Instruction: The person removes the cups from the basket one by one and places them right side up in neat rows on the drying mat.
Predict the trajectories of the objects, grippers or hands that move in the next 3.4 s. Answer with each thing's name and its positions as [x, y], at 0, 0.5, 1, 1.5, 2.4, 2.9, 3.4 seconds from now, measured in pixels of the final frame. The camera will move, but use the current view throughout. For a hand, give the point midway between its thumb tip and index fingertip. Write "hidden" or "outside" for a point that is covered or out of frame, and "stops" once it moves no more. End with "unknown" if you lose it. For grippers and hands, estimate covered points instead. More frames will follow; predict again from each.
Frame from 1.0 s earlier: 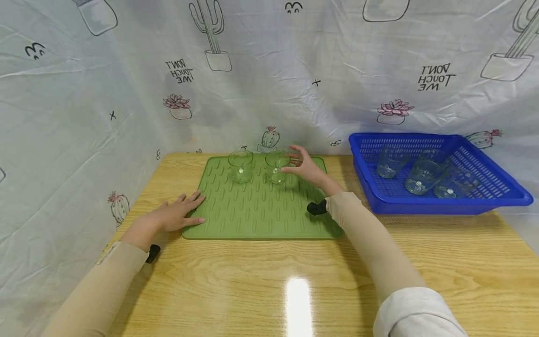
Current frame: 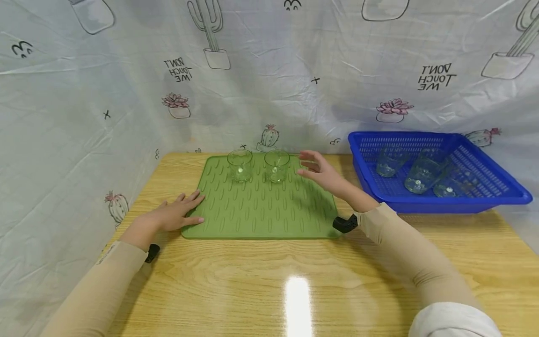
right hand: [298, 161] [314, 169] [340, 161] [367, 159] [421, 164] [458, 162] [468, 168]

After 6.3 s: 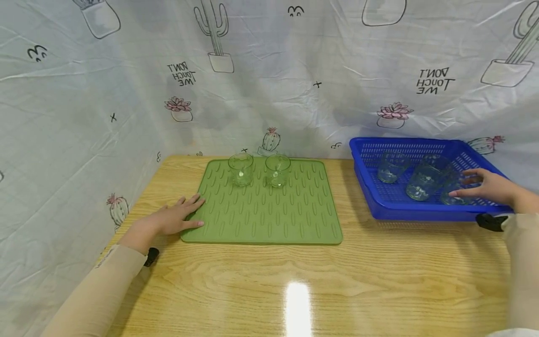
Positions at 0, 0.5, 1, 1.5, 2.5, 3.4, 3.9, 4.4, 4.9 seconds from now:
clear glass cup: [458, 189] [461, 188] [464, 184] [472, 176] [447, 161] [401, 156] [376, 156] [356, 157] [338, 161]
right hand: [460, 183] [463, 181] [467, 175] [468, 162] [442, 151] [396, 145] [368, 144] [348, 148] [330, 153]

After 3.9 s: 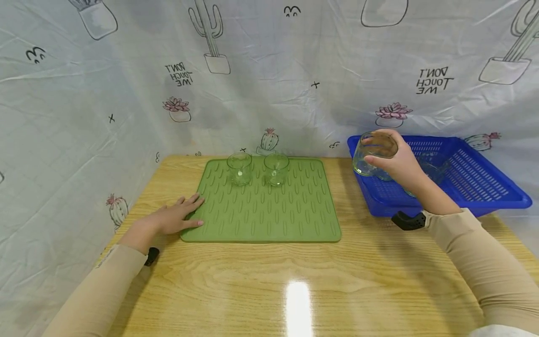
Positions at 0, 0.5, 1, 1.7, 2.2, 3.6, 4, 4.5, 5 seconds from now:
clear glass cup: [373, 154] [354, 156] [336, 160] [320, 164] [313, 167] [311, 172] stops
right hand: [366, 143] [346, 147] [328, 152] [312, 155] [307, 157] [306, 163] [307, 162] [311, 161] [316, 159]

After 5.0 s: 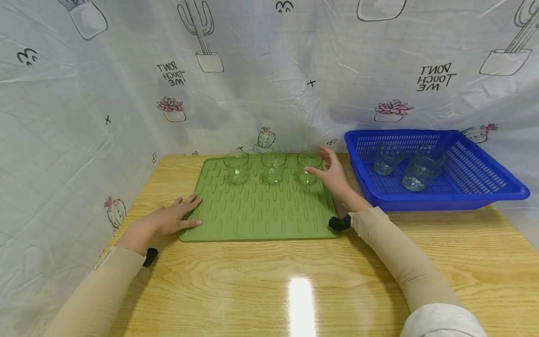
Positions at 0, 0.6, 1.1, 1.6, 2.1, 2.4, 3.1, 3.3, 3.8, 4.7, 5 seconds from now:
right hand: [312, 156] [313, 154] [322, 160] [353, 160] [393, 151] [409, 151] [423, 155] [429, 158] [437, 166] [426, 170] [423, 172]

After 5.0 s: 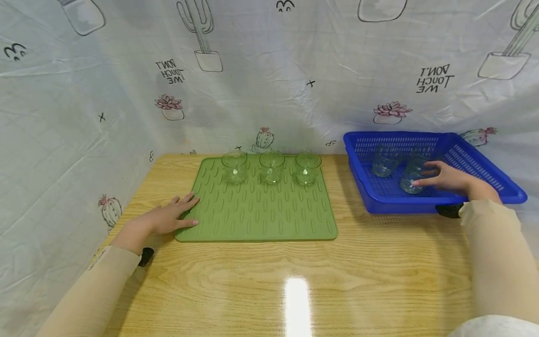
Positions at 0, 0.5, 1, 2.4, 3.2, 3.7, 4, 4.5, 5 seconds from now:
clear glass cup: [417, 175] [418, 176] [419, 174] [418, 169] [387, 163] [367, 161] [352, 163] [326, 169] [293, 179]
right hand: [421, 173] [422, 170] [423, 168] [412, 159] [378, 155] [357, 152] [342, 156] [317, 163] [282, 176]

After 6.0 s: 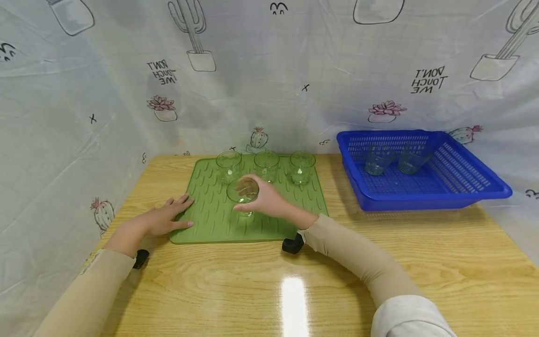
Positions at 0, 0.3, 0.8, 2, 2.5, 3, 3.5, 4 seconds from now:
clear glass cup: [243, 197] [237, 200] [227, 206] stops
right hand: [233, 194] [227, 196] [218, 202] [218, 204] [221, 201] [233, 196] [257, 198] [284, 182]

